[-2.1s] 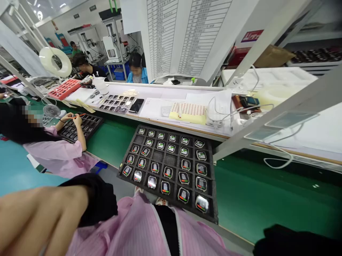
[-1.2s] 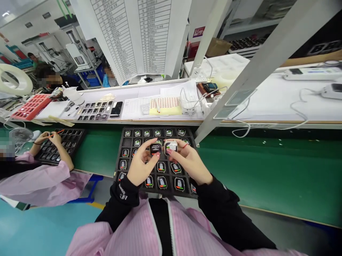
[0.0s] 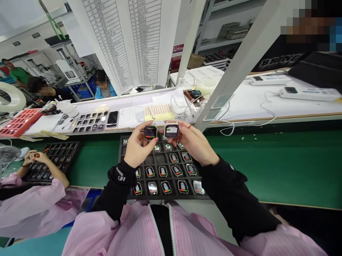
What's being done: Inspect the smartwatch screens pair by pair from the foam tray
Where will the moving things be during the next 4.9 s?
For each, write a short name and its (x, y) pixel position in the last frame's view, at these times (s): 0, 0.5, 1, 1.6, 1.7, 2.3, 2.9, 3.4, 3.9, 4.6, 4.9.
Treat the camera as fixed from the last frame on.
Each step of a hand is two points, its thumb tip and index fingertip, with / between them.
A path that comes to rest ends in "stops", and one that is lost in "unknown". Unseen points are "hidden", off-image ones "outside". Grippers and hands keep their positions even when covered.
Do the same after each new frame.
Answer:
smartwatch with dark case: (150, 132) (148, 129) (149, 128) (150, 122) (151, 122) (151, 123) (149, 123) (151, 126) (148, 135) (150, 157) (149, 159)
smartwatch with rose-gold case: (172, 131) (168, 128) (167, 128) (173, 120) (174, 120) (171, 122) (167, 123) (165, 123) (162, 134) (161, 156) (161, 157)
left hand: (158, 139)/(152, 123) (156, 136)/(150, 120) (156, 135)/(150, 118) (160, 130)/(151, 111) (160, 130)/(152, 110) (156, 128)/(152, 111) (158, 128)/(151, 114) (157, 128)/(153, 116) (153, 138)/(150, 129) (152, 162)/(149, 149) (141, 151)/(134, 144)
right hand: (177, 124)/(166, 124) (169, 126)/(162, 122) (166, 128)/(162, 121) (180, 112)/(166, 112) (180, 113)/(167, 112) (170, 129)/(164, 112) (163, 130)/(161, 115) (164, 125)/(159, 117) (161, 140)/(160, 125) (162, 159)/(161, 150) (184, 142)/(184, 142)

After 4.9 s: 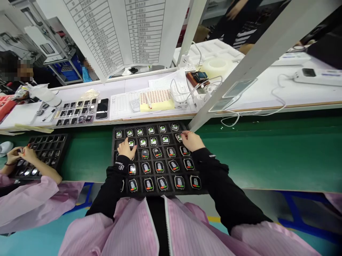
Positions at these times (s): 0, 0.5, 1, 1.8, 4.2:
smartwatch with pale case: (131, 143) (132, 143) (146, 146) (149, 160) hidden
smartwatch with pale case: (179, 138) (178, 139) (164, 144) (164, 161) hidden
left hand: (135, 146)/(128, 138) (134, 149)/(134, 139) (152, 153)/(144, 140) (149, 162)/(146, 151) unknown
right hand: (182, 135)/(182, 134) (178, 132)/(177, 136) (168, 138)/(161, 137) (159, 158)/(156, 145) unknown

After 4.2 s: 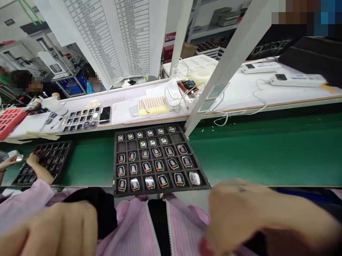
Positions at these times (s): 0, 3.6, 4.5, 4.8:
smartwatch with pale case: hidden (135, 154) (151, 136) (144, 129)
smartwatch with pale case: hidden (190, 135) (167, 132) (165, 124)

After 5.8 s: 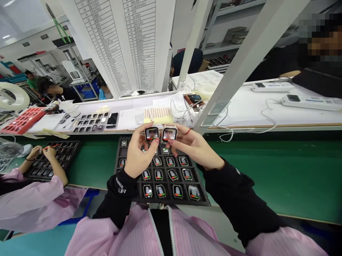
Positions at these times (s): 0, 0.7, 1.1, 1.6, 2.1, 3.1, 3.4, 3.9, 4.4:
smartwatch with pale case: (152, 134) (151, 138) (151, 138) (140, 147) (136, 150) hidden hidden hidden hidden
smartwatch with pale case: (169, 134) (168, 137) (167, 137) (171, 148) (177, 148) stops
square smartwatch with lit screen: (145, 149) (145, 149) (145, 149) (145, 149) (145, 149) (147, 148) (148, 149) (152, 154) (153, 156)
left hand: (159, 139)/(152, 125) (156, 142)/(151, 130) (154, 141)/(151, 131) (144, 151)/(140, 141) (140, 154)/(136, 144) (143, 144)/(146, 145) (152, 152)/(149, 145) (150, 158)/(151, 147) (153, 156)/(153, 149)
right hand: (169, 141)/(163, 126) (166, 144)/(162, 130) (166, 140)/(161, 130) (170, 154)/(167, 142) (177, 149)/(178, 143) (167, 141)/(164, 144) (161, 149)/(161, 146) (162, 151)/(161, 148) (163, 154)/(160, 149)

